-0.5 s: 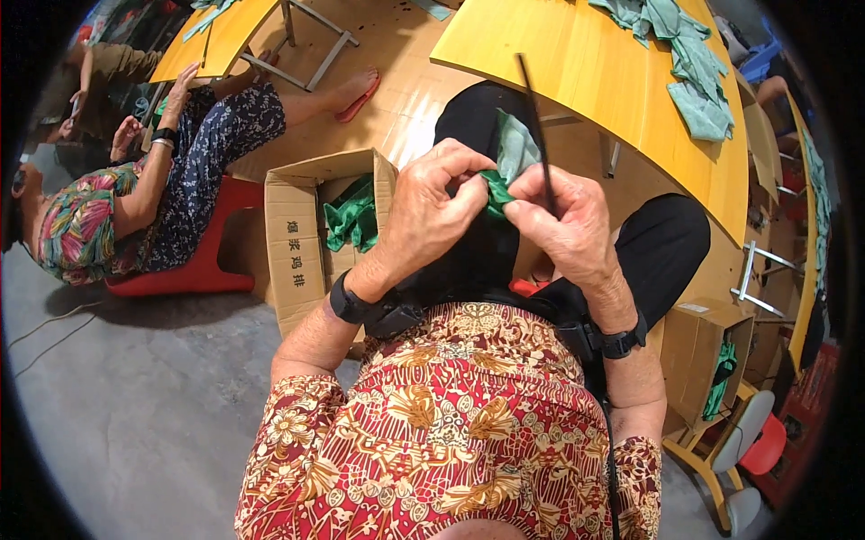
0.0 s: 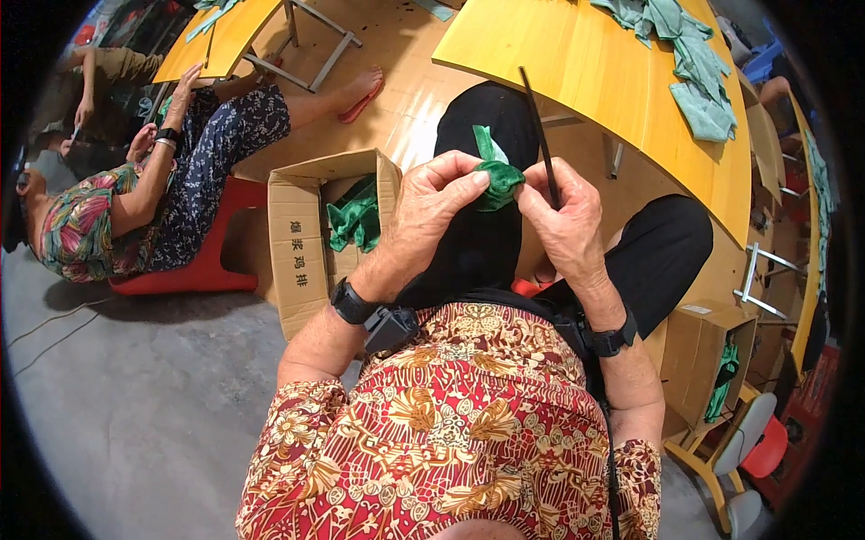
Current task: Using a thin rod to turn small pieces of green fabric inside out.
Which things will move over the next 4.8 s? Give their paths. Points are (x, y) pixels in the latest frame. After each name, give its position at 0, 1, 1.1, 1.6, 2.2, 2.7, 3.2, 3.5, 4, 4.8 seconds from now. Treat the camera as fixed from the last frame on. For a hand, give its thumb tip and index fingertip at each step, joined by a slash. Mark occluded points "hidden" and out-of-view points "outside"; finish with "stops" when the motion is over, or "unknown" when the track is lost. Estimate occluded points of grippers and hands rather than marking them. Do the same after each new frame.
small green velvet fabric piece: (496, 175) (499, 180) (497, 182) (498, 164) (504, 196) (505, 193) (502, 196) (505, 207) (517, 200) (519, 232)
thin black rod: (542, 138) (542, 129) (537, 132) (539, 137) (569, 137) (648, 158) (562, 152) (545, 159) (550, 176) (582, 139)
left hand: (487, 176)/(495, 175) (487, 180)/(501, 168) (484, 174)/(498, 165) (492, 173)/(497, 172) (500, 211)/(500, 207) (480, 195)/(475, 201) (504, 197)/(503, 183) (513, 212)/(519, 187) (506, 208)/(506, 194) (488, 165)/(519, 186)
right hand: (522, 188)/(526, 185) (522, 188)/(526, 192) (518, 185)/(521, 191) (522, 186)/(529, 186) (531, 188)/(533, 191) (573, 180)/(570, 176) (550, 193)/(545, 180) (541, 203)/(543, 197) (535, 199)/(533, 186) (545, 187)/(537, 178)

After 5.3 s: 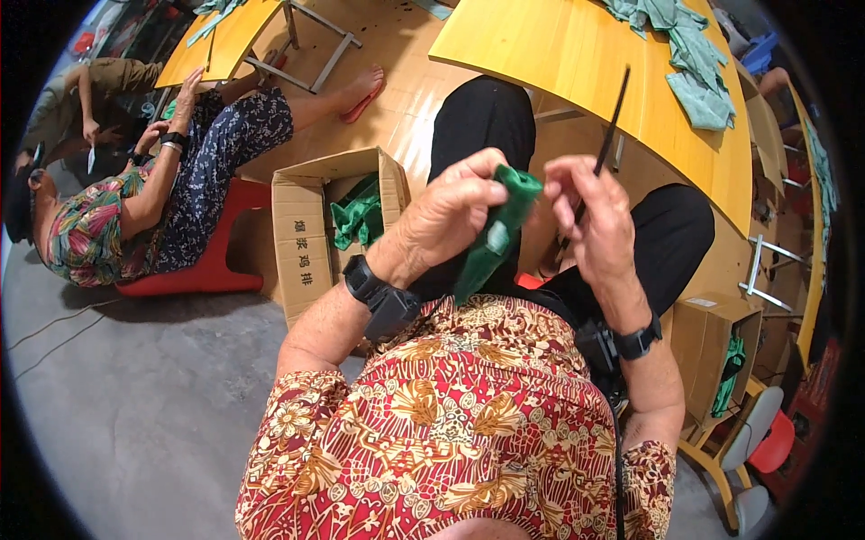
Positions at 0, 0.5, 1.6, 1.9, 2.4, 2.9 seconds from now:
small green velvet fabric piece: (500, 227) (472, 183) (472, 168) (478, 186) (504, 192) (514, 160)
thin black rod: (607, 142) (564, 238) (531, 215) (528, 221) (545, 215) (563, 214)
left hand: (501, 188)/(506, 183) (443, 134)/(458, 126) (474, 157)/(473, 130) (489, 183)/(469, 127) (527, 210)/(527, 155) (517, 173)/(533, 159)
right hand: (574, 172)/(546, 179) (585, 257)/(580, 214) (576, 276)/(566, 241) (571, 276)/(558, 239) (565, 261)/(558, 222) (572, 254)/(571, 215)

